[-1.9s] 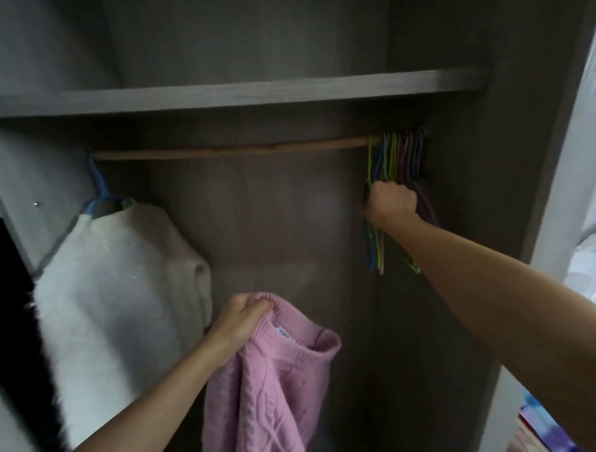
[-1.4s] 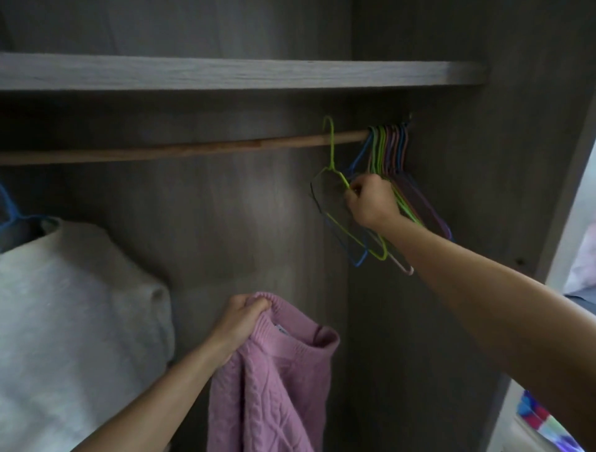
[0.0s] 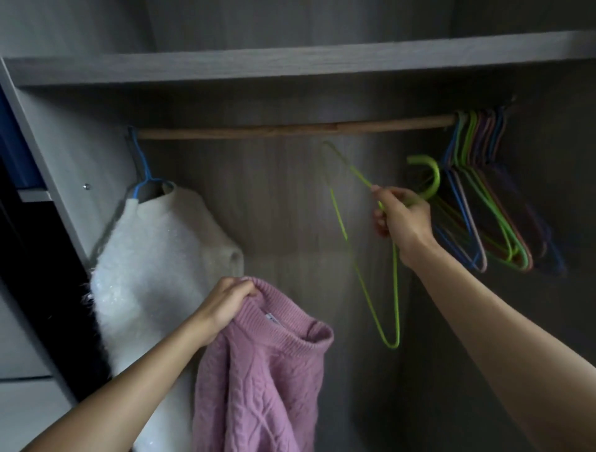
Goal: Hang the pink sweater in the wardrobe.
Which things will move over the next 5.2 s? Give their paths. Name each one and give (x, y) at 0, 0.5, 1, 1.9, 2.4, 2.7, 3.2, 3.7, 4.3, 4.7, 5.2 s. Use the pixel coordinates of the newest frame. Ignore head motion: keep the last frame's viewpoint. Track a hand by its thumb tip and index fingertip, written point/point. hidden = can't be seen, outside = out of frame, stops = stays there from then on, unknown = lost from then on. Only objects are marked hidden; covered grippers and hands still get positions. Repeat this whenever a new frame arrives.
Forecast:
pink cable-knit sweater: (261, 373) (274, 398) (261, 407) (238, 421) (280, 423) (305, 418) (304, 426) (295, 400) (316, 383) (315, 380) (307, 372)
lime green wire hanger: (372, 238) (352, 219) (352, 230) (288, 346) (321, 351) (339, 342) (339, 335) (306, 298) (324, 276) (365, 290) (308, 282)
left hand: (259, 287)/(262, 298) (258, 297)/(271, 311) (242, 312)/(247, 310) (184, 311)/(194, 315) (239, 316)/(237, 330) (248, 347)/(236, 332) (276, 337)/(276, 324) (247, 318)/(221, 326) (260, 296)/(243, 308) (234, 276)/(226, 295) (241, 288)/(224, 299)
right hand: (375, 187)/(380, 194) (394, 194)/(384, 219) (374, 222)/(379, 255) (294, 335)/(309, 368) (323, 342)/(346, 368) (332, 328)/(356, 350) (312, 318)/(322, 337) (320, 297)/(323, 282) (322, 280)/(343, 285) (352, 277)/(364, 302) (319, 280)/(309, 295)

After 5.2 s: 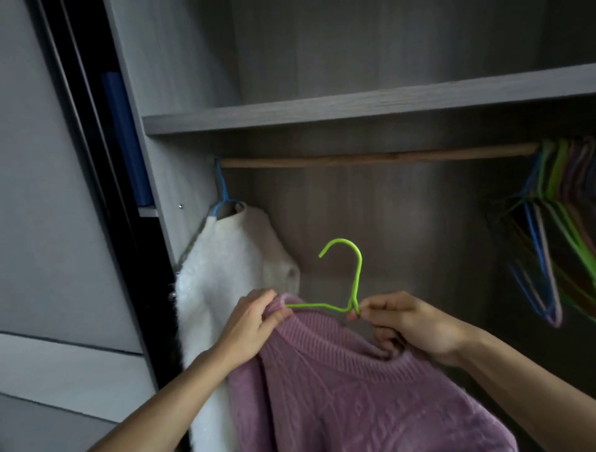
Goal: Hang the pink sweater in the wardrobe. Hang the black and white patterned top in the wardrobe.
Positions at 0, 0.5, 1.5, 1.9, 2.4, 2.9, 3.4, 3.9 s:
pink cable-knit sweater: (349, 401) (321, 318) (320, 331) (348, 390) stops
lime green wire hanger: (346, 310) (281, 202) (302, 211) (310, 208) stops
white fluffy sweater on a blue hanger: (228, 280) (212, 291) (221, 323) (225, 336) stops
left hand: (289, 305)/(274, 313) (206, 273)/(207, 256) (224, 283)/(227, 257) (335, 303)/(341, 292) outside unknown
right hand: (363, 310)/(351, 323) (292, 206)/(281, 203) (315, 217)/(311, 232) (420, 297)/(422, 300) unknown

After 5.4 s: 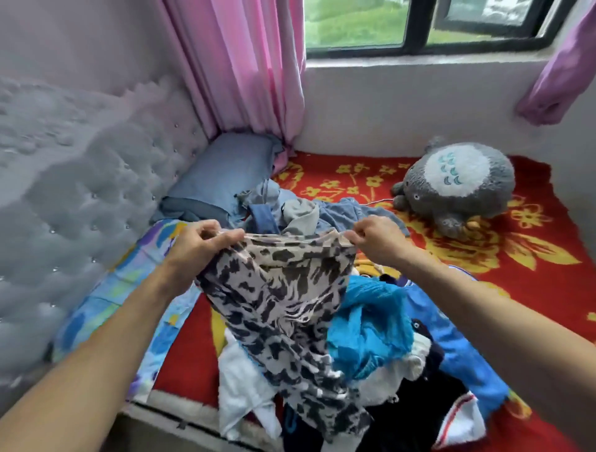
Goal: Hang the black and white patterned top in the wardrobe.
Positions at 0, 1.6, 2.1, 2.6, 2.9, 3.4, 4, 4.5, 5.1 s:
black and white patterned top: (289, 317) outside outside hidden hidden hidden hidden hidden hidden

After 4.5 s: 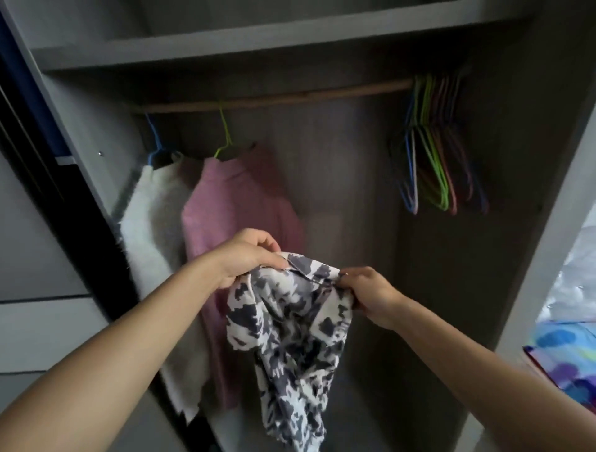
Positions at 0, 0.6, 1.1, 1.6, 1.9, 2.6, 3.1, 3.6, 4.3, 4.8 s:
black and white patterned top: (293, 340) (289, 351) (334, 332) (396, 317) (394, 304) (321, 295) (275, 263) stops
blue wire hanger: (407, 168) (407, 168) (407, 168) (407, 168) (407, 168) (407, 168) (408, 157) (381, 134) (392, 167) (392, 167)
left hand: (286, 268)/(280, 257) (268, 259)/(261, 250) (312, 275)/(299, 253) (323, 250)/(326, 240) (379, 309)/(374, 293) (301, 234)/(297, 233) (279, 205)/(279, 210) (270, 219)/(278, 215) stops
right hand: (336, 283)/(329, 290) (351, 266)/(343, 276) (372, 270)/(393, 266) (399, 251)/(391, 258) (386, 224)/(381, 227) (393, 247)/(398, 257) (413, 158)/(417, 153) (400, 137)/(406, 137) (403, 145)/(416, 142) (417, 136)/(432, 134)

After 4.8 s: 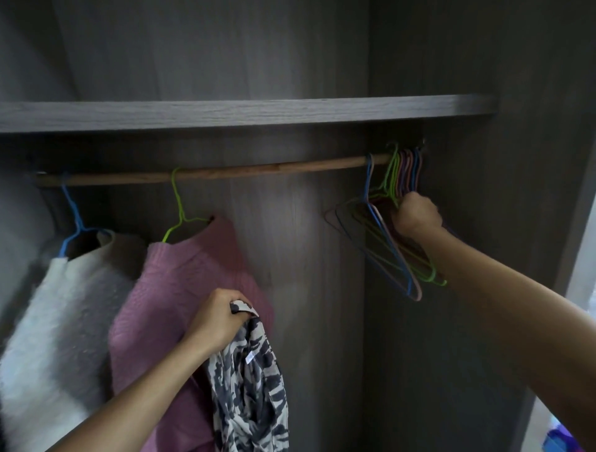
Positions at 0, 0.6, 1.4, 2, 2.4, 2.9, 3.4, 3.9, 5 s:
black and white patterned top: (250, 387) (255, 386) (239, 398) (236, 417) (222, 432) (212, 431) outside outside (232, 436)
blue wire hanger: (377, 242) (383, 240) (345, 288) (303, 252) (266, 328) (263, 267) (261, 381) (289, 386) (258, 320)
left hand: (242, 317)/(253, 314) (245, 312)/(256, 310) (225, 286)/(226, 292) (220, 287)/(221, 292) (166, 309)/(166, 310) (202, 293)/(210, 286) (163, 310)/(163, 314) (227, 350)/(231, 348) (197, 328)/(217, 310)
right hand: (395, 211)/(408, 209) (381, 223)/(388, 219) (337, 227)/(337, 253) (346, 250)/(338, 285) (303, 312)/(310, 348) (303, 268)/(307, 309) (261, 370)/(286, 395) (267, 343)/(283, 365) (296, 420)/(296, 425)

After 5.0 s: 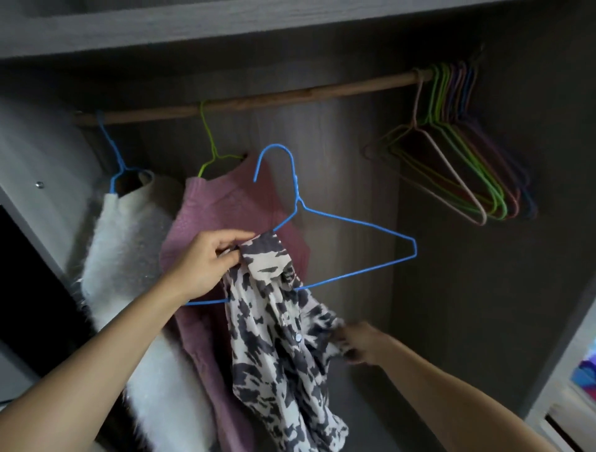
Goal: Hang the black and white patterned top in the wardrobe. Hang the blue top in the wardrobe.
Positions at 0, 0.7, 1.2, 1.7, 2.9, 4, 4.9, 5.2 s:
pink cable-knit sweater: (214, 289) (214, 289) (214, 289) (214, 289) (214, 289) (169, 273) (216, 231) hidden
lime green wire hanger: (216, 158) (216, 158) (216, 158) (216, 158) (216, 158) (175, 162) hidden hidden
black and white patterned top: (279, 345) (341, 366) (315, 343) (343, 332) (361, 291) (225, 278) (263, 221) (263, 221)
blue wire hanger: (298, 247) (321, 286) (320, 260) (314, 246) (366, 206) (214, 191) (244, 236) hidden
left hand: (242, 254)/(260, 236) (259, 293)/(273, 285) (234, 279)/(243, 281) (264, 256)/(257, 264) (233, 223)/(231, 208) (151, 213)/(152, 193) (408, 194)/(404, 197) (529, 205)/(518, 205)
right hand: (334, 337)/(333, 342) (361, 257)/(362, 265) (356, 235)/(367, 249) (354, 221)/(359, 229) (372, 172)/(366, 181) (222, 165)/(217, 164) (488, 148)/(489, 152) outside/(591, 181)

